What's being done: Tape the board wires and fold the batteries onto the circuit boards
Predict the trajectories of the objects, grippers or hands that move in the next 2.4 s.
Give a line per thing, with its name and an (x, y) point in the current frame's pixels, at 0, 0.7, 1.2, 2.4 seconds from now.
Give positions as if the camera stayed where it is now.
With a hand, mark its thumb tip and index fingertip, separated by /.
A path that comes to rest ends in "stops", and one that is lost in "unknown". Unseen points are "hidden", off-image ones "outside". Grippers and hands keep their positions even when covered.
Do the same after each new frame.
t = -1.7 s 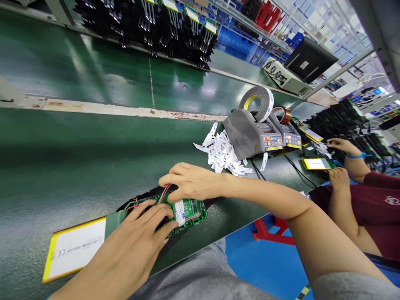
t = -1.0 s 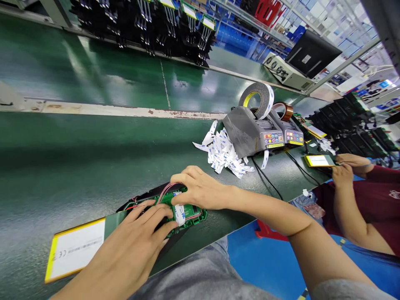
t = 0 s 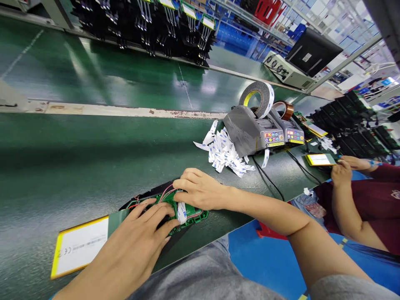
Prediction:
white tape backing strip: (182, 212) (191, 218) hidden hidden
left hand: (168, 231)/(180, 227) (170, 232)/(180, 231) (171, 218)/(174, 194) (153, 213)/(175, 201)
right hand: (178, 195)/(179, 197) (202, 214)/(202, 219) (204, 195)/(201, 169) (196, 186)/(189, 182)

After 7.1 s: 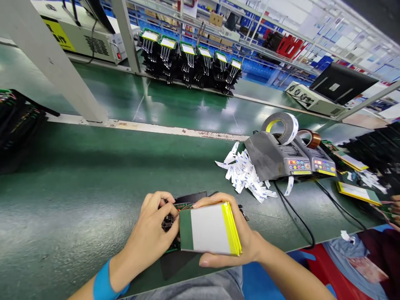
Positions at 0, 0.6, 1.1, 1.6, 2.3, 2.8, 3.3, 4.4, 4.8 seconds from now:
silver battery pack with yellow edges: (209, 230) (217, 215) (216, 216) (209, 216) (204, 220) (200, 221) stops
left hand: (176, 212)/(175, 221) (176, 216)/(175, 211) (177, 234)/(184, 206) (173, 231)/(174, 219) (172, 228)/(173, 215) (171, 232)/(174, 211) (169, 236)/(183, 221) (157, 245)/(183, 233) (159, 245)/(185, 232)
right hand: (201, 272)/(208, 203) (218, 245)/(225, 198) (219, 246)/(227, 200) (210, 251)/(213, 199) (204, 241)/(205, 206) (199, 241)/(199, 208) stops

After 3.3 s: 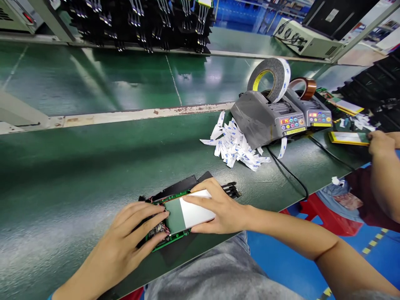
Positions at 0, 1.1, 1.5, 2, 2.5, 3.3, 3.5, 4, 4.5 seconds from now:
left hand: (159, 233)/(169, 216) (149, 243)/(172, 228) (151, 243)/(172, 227) (158, 248)/(172, 225) (151, 243)/(169, 228) (150, 240)/(168, 229) (150, 244)/(165, 231) (134, 204)/(136, 190) (159, 202)/(163, 195)
right hand: (192, 232)/(184, 200) (192, 230)/(185, 198) (193, 229)/(185, 198) (194, 227)/(188, 197) (191, 228)/(186, 195) (182, 235)/(176, 195) (195, 220)/(183, 186) (177, 195)/(175, 171) (163, 200)/(166, 198)

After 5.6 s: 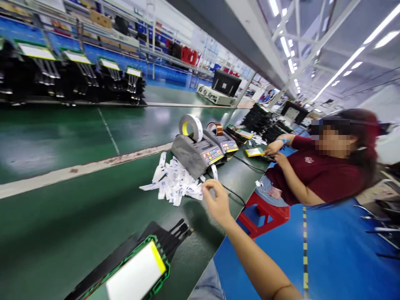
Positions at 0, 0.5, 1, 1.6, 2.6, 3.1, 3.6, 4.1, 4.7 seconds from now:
piece of translucent yellow tape: hidden (229, 157) (111, 299) outside outside outside outside outside outside
right hand: (202, 189)/(200, 190) (233, 151)/(234, 151) (116, 298)/(122, 290) outside/(101, 296) outside outside outside/(98, 290) outside/(96, 292) outside

